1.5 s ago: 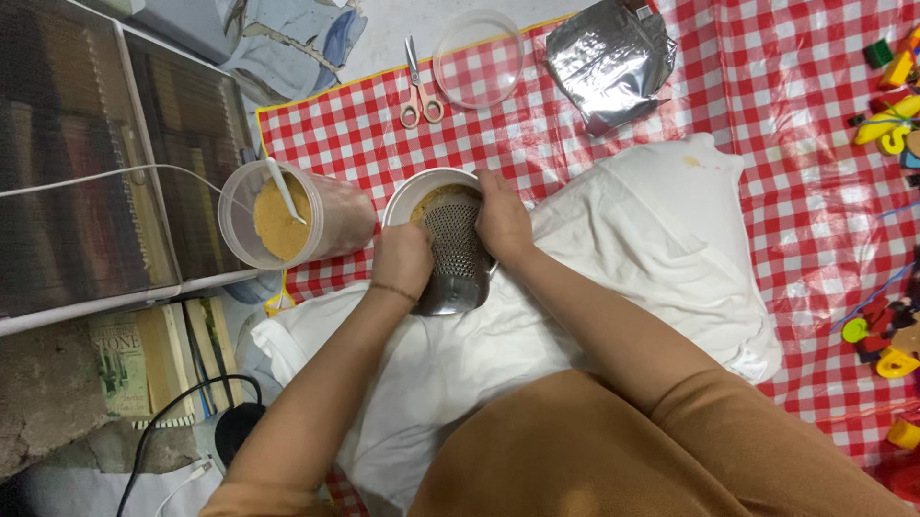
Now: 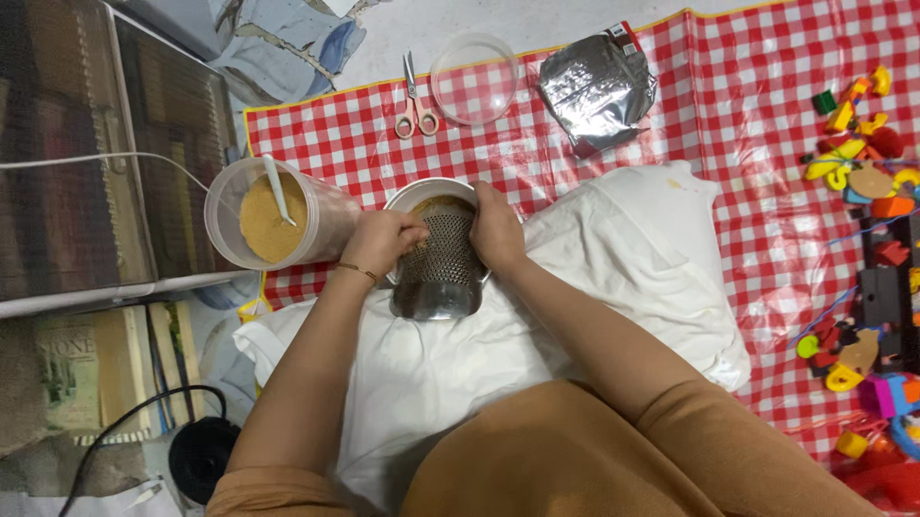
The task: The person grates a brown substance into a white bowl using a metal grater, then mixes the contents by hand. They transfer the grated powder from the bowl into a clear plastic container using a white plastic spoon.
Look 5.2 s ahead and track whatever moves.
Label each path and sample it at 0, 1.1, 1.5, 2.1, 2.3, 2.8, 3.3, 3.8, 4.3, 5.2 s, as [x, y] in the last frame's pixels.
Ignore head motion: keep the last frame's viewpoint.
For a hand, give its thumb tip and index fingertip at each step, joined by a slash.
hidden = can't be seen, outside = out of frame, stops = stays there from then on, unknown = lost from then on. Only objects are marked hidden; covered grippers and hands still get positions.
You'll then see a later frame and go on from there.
left hand: [425, 234]/[427, 231] [427, 220]/[437, 217] [430, 221]/[437, 219] [425, 227]/[435, 217] [433, 226]/[440, 217] [434, 209]/[427, 210] [411, 241]/[432, 203] [442, 231]/[474, 221] [432, 229]/[436, 215] [427, 236]/[432, 231]

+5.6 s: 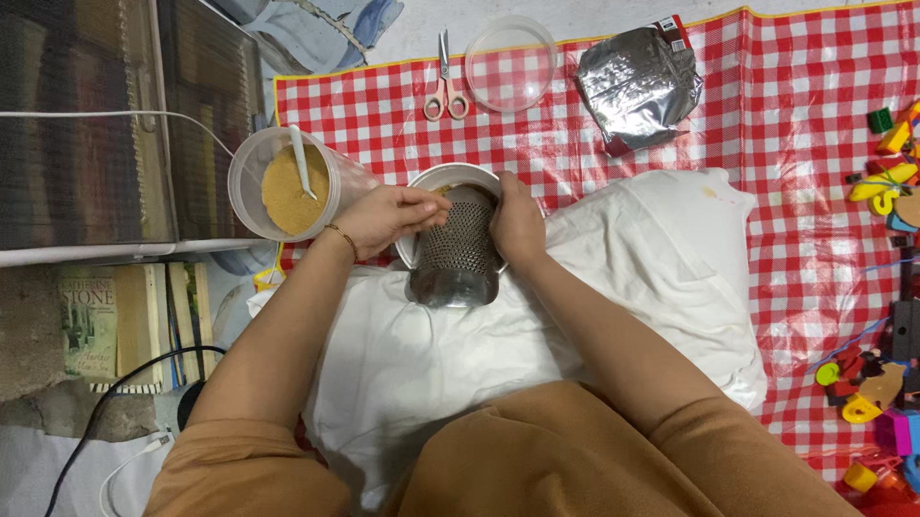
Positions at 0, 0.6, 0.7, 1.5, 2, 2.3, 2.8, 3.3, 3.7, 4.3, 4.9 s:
metal grater: [457, 248] [457, 249] [456, 249] [459, 247] [460, 245] [458, 244] [458, 247] [458, 247] [458, 246] [446, 250] [433, 338]
left hand: [433, 206]/[447, 207] [428, 204]/[436, 201] [429, 204]/[437, 198] [434, 213]/[430, 201] [437, 211]/[433, 211] [430, 214]/[430, 212] [439, 202]/[445, 202] [458, 208]/[441, 205] [423, 222]/[447, 188] [429, 204]/[434, 194] [475, 224]/[482, 205]
right hand: [507, 198]/[499, 176] [506, 200]/[498, 177] [506, 200]/[497, 178] [503, 198]/[496, 175] [502, 200]/[494, 175] [505, 197]/[496, 173] [506, 195]/[497, 172] [504, 195]/[497, 171] [506, 197]/[497, 172] [444, 265]/[454, 231] [445, 332]/[432, 311]

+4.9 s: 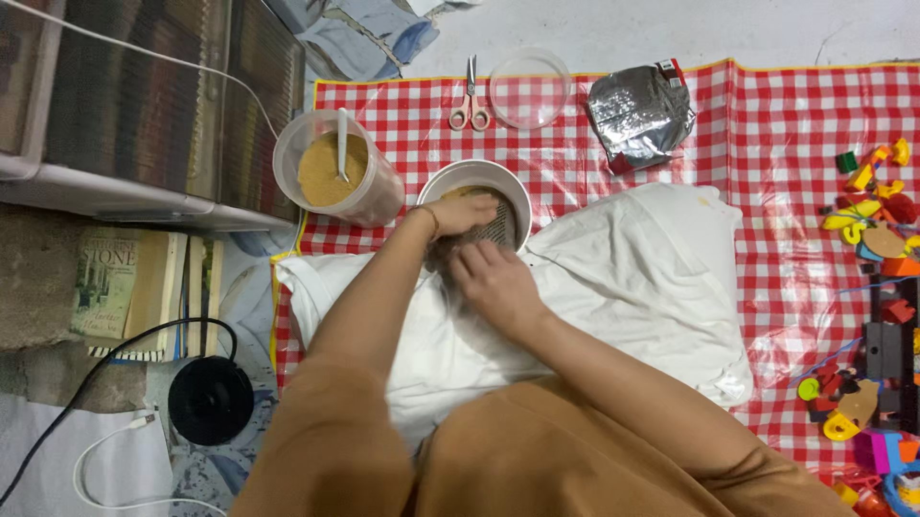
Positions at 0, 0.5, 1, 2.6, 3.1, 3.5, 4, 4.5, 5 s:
metal grater: [474, 241] [479, 213] [513, 169] [639, 115] [629, 119] stops
white bowl: [473, 215] [473, 215] [473, 215] [473, 215] [473, 215] [473, 215] [473, 215] [468, 210] [490, 208]
left hand: [493, 217]/[498, 205] [428, 175]/[447, 172] [439, 203]/[444, 200] [444, 200]/[456, 199] [454, 197]/[463, 201] [466, 182]/[486, 181] [453, 199]/[468, 186] [418, 205]/[416, 195] [417, 203]/[425, 199]
right hand: [469, 282]/[459, 259] [510, 178]/[507, 173] [558, 142]/[558, 138] [703, 130]/[708, 130] [621, 144]/[618, 141] [487, 189]/[467, 188] [444, 199]/[445, 181] [463, 208]/[468, 196] [443, 206]/[452, 201]

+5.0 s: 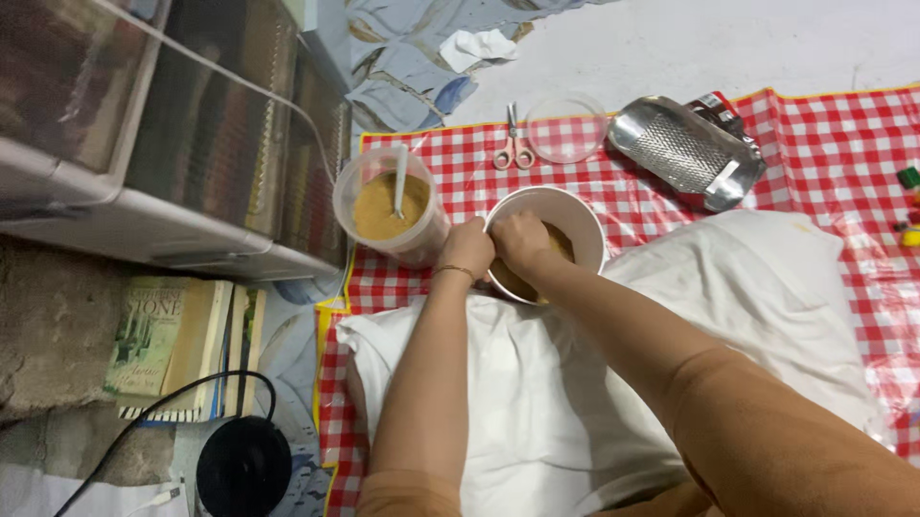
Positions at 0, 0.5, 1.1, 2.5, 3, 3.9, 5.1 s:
white bowl: [543, 246] [538, 237] [532, 235] [538, 239] [535, 237] [531, 216] [528, 217]
left hand: [481, 239]/[486, 235] [479, 237]/[485, 233] [474, 244]/[474, 240] [482, 248]/[478, 248] [489, 263]/[478, 250] [489, 243]/[490, 252] [482, 245]/[486, 259]
right hand: [497, 245]/[505, 240] [492, 236]/[492, 233] [510, 219]/[500, 218] [512, 230]/[497, 227] [526, 237]/[531, 223] [497, 244]/[516, 192] [511, 212]/[502, 209]

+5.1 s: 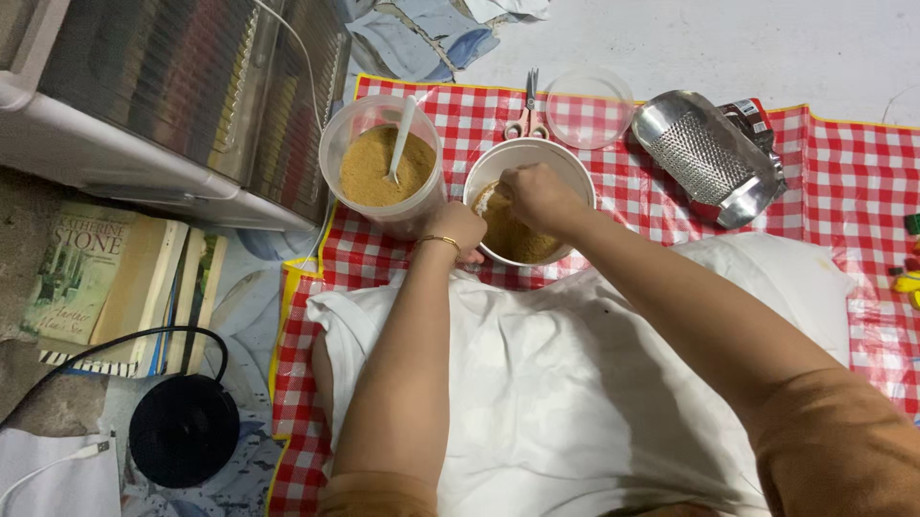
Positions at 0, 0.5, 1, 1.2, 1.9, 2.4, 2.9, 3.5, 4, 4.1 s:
right hand: [513, 194]/[504, 189] [518, 187]/[513, 180] [504, 227]/[493, 208] [494, 233]/[480, 210] [484, 227]/[475, 223] [504, 205]/[500, 198] [513, 203]/[511, 201] [498, 221]/[492, 208] [489, 221]/[499, 199] [488, 219]/[497, 200]

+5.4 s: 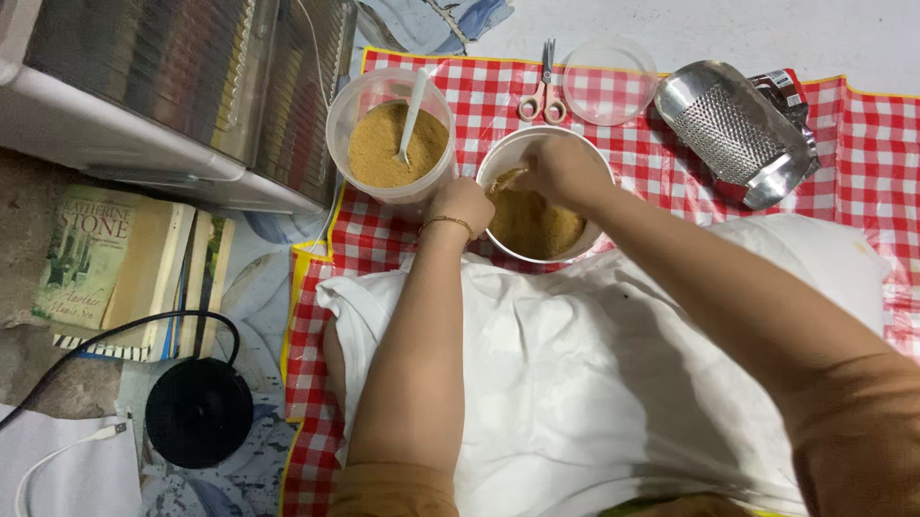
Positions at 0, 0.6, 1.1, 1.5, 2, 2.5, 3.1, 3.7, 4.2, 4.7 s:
left hand: [480, 206]/[478, 213] [483, 210]/[482, 210] [486, 204]/[481, 214] [482, 205]/[478, 215] [485, 204]/[482, 216] [483, 205]/[478, 219] [482, 200]/[475, 211] [544, 180]/[542, 175] [539, 134]/[572, 143] [516, 139]/[515, 105]
right hand: [516, 187]/[526, 174] [497, 197]/[503, 179] [521, 177]/[516, 173] [529, 203]/[539, 190] [568, 203]/[567, 195] [524, 234]/[513, 207] [525, 208]/[519, 192] [556, 162]/[527, 168] [575, 151]/[554, 130] [605, 119]/[570, 132]

